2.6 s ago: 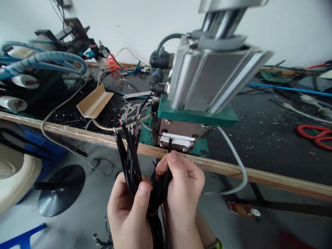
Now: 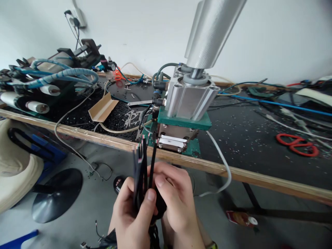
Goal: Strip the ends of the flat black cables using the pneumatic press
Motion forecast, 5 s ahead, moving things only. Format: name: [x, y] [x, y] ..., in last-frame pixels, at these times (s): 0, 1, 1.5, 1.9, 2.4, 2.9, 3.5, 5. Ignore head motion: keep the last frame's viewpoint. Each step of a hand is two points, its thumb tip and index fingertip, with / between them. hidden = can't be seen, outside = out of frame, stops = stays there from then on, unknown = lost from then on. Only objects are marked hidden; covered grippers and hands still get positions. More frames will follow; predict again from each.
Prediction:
bundle of flat black cables: [151, 204] [160, 192] [159, 190] [156, 203] [144, 214] [147, 211] [158, 201] [153, 211]
right hand: [152, 170]/[148, 185] [164, 150]/[166, 175] [163, 148]/[162, 169] [157, 157]/[157, 182] [144, 168]/[154, 191] [146, 175]/[141, 191] [161, 155]/[161, 179] [154, 168]/[164, 195]

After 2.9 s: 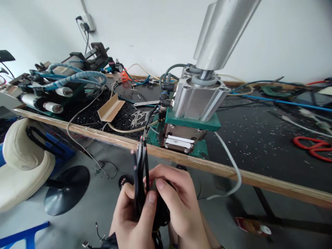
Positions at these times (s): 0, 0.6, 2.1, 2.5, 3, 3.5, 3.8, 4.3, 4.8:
bundle of flat black cables: [154, 209] [165, 200] [160, 209] [159, 214] [169, 206] [172, 197] [172, 194] [169, 195] [166, 208]
left hand: [152, 185]/[141, 209] [160, 180]/[153, 187] [149, 189]/[140, 186] [145, 191]/[137, 189] [162, 182]/[153, 184] [165, 175]/[160, 184] [166, 171]/[160, 181] [155, 177]/[156, 180] [148, 178]/[141, 174]
right hand: [153, 174]/[148, 189] [167, 155]/[167, 179] [161, 168]/[171, 194] [166, 174]/[173, 161] [163, 160]/[166, 182] [171, 146]/[171, 170] [171, 144]/[171, 168] [171, 144]/[169, 166] [169, 160]/[166, 181]

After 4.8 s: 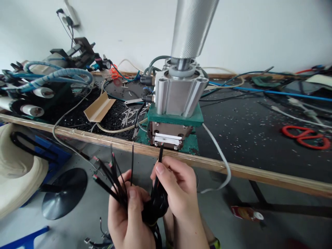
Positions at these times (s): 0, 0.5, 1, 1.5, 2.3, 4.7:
bundle of flat black cables: [151, 210] [146, 215] [153, 204] [156, 196] [153, 199] [158, 210]
left hand: [133, 180]/[129, 175] [133, 185]/[126, 191] [140, 181]/[134, 181] [137, 171]/[133, 178] [137, 176]/[135, 179] unknown
right hand: [153, 159]/[153, 181] [143, 172]/[135, 171] [154, 146]/[149, 182] [154, 139]/[154, 170] [151, 144]/[152, 172] [146, 165]/[156, 185]

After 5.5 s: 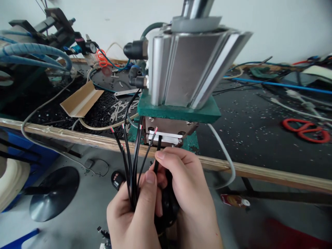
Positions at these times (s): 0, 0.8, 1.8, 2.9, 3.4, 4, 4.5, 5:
bundle of flat black cables: [162, 211] [158, 215] [152, 226] [147, 238] [151, 220] [156, 213] [147, 220] [145, 232]
left hand: [148, 170]/[148, 193] [150, 166]/[149, 187] [138, 197]/[132, 193] [135, 205]/[128, 219] [135, 195]/[130, 206] [141, 191]/[131, 203] [127, 197]/[123, 201] [130, 210]/[126, 219]
right hand: [150, 151]/[160, 176] [147, 150]/[155, 176] [142, 173]/[146, 201] [137, 163]/[140, 185] [149, 147]/[150, 172] [152, 146]/[153, 168] [147, 157]/[151, 178] [138, 168]/[145, 189]

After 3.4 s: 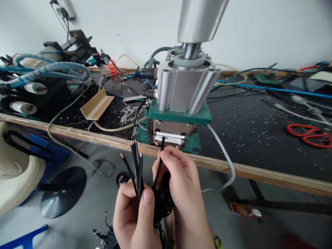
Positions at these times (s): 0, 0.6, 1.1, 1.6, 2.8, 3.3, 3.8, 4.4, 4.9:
bundle of flat black cables: [158, 206] [162, 201] [155, 207] [154, 215] [162, 200] [162, 192] [160, 193] [155, 207] [152, 220]
left hand: [145, 185]/[139, 197] [150, 183]/[140, 195] [138, 187]/[133, 193] [141, 196]/[136, 207] [149, 175]/[144, 192] [151, 169]/[148, 187] [144, 168]/[147, 186] [136, 188]/[141, 196] [141, 188]/[144, 207]
right hand: [157, 146]/[157, 167] [159, 145]/[159, 164] [154, 155]/[158, 173] [147, 163]/[153, 181] [159, 147]/[156, 170] [160, 142]/[158, 165] [160, 143]/[156, 165] [151, 162]/[160, 182] [141, 174]/[142, 194]

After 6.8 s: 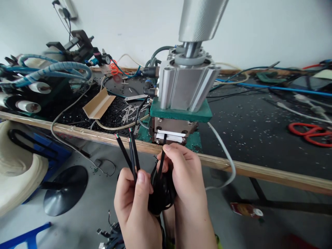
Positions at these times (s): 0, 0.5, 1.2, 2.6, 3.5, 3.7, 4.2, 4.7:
bundle of flat black cables: [158, 196] [159, 196] [161, 202] [164, 192] [163, 195] [162, 198] [159, 206] [163, 207]
left hand: [141, 167]/[141, 192] [145, 166]/[141, 194] [148, 176]/[150, 199] [154, 165]/[153, 188] [151, 172]/[152, 185] [154, 177]/[153, 190] [147, 183]/[146, 186] unknown
right hand: [161, 141]/[160, 159] [160, 141]/[158, 158] [151, 164]/[159, 182] [162, 141]/[164, 161] [153, 156]/[161, 173] [151, 162]/[161, 180] [149, 169]/[148, 164] [149, 157]/[153, 177]

